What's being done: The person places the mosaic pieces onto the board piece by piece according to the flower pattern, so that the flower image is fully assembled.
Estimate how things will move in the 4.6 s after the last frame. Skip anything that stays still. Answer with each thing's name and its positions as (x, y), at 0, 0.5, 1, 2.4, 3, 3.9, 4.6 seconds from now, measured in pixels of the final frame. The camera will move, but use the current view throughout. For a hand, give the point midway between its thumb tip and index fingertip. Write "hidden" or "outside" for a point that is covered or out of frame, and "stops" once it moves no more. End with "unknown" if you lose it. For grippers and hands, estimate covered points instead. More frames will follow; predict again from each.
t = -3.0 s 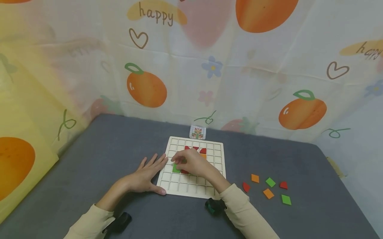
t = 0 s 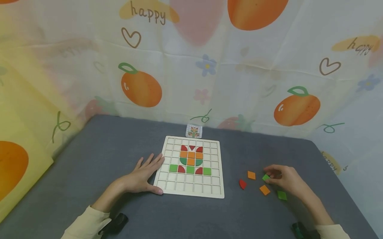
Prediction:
green square tile: (266, 178) (265, 179) (254, 175) (206, 170) (194, 174) (190, 178) (190, 178)
right hand: (259, 176) (259, 174) (249, 169) (200, 167) (189, 172) (183, 174) (184, 173)

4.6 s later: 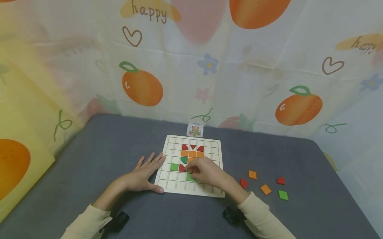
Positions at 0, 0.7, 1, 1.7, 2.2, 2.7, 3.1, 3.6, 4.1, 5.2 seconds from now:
orange square tile: (253, 175) hidden hidden (253, 175) (246, 173) (226, 170) (218, 170) (204, 174) (200, 178) (199, 179)
right hand: (185, 172) (221, 166) (235, 168) (248, 173) (241, 170) (223, 169) (214, 168) (199, 171) (195, 175) (200, 175)

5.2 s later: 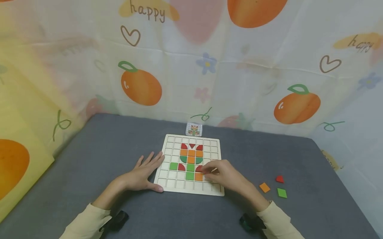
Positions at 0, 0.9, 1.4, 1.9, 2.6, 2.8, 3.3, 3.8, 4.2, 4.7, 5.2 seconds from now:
orange square tile: (264, 188) (264, 188) (264, 187) (257, 181) (226, 175) (220, 175) (201, 175) (185, 173) (181, 175) stops
right hand: (199, 173) (248, 180) (257, 186) (251, 177) (221, 171) (215, 170) (197, 171) (180, 170) (176, 171) stops

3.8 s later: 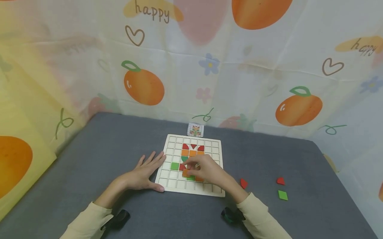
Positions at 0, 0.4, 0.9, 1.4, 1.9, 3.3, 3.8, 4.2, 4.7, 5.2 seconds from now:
red quarter-circle tile: (244, 183) (244, 183) (244, 183) (244, 183) (244, 183) (244, 183) (245, 181) (245, 179) (237, 171) (222, 173)
right hand: (182, 170) (177, 171) (177, 171) (177, 172) (184, 172) (238, 180) (237, 180) (237, 177) (230, 172) (218, 170)

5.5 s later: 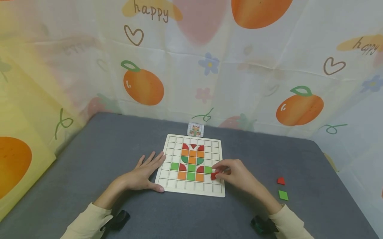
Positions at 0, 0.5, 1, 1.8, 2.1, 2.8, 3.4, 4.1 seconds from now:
red quarter-circle tile: (281, 181) (281, 181) (281, 181) (281, 181) (281, 181) (282, 180) (283, 180) (274, 174)
right hand: (210, 173) (205, 175) (204, 174) (202, 175) (202, 174) (242, 169) (271, 175) (266, 173)

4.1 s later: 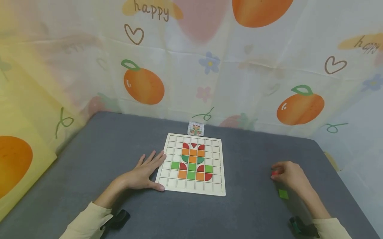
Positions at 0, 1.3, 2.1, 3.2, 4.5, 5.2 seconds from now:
red quarter-circle tile: (275, 173) (236, 158) (209, 165) (178, 169) (174, 173) (174, 173)
right hand: (267, 173) (229, 158) (203, 162) (172, 166) (169, 168) (179, 169)

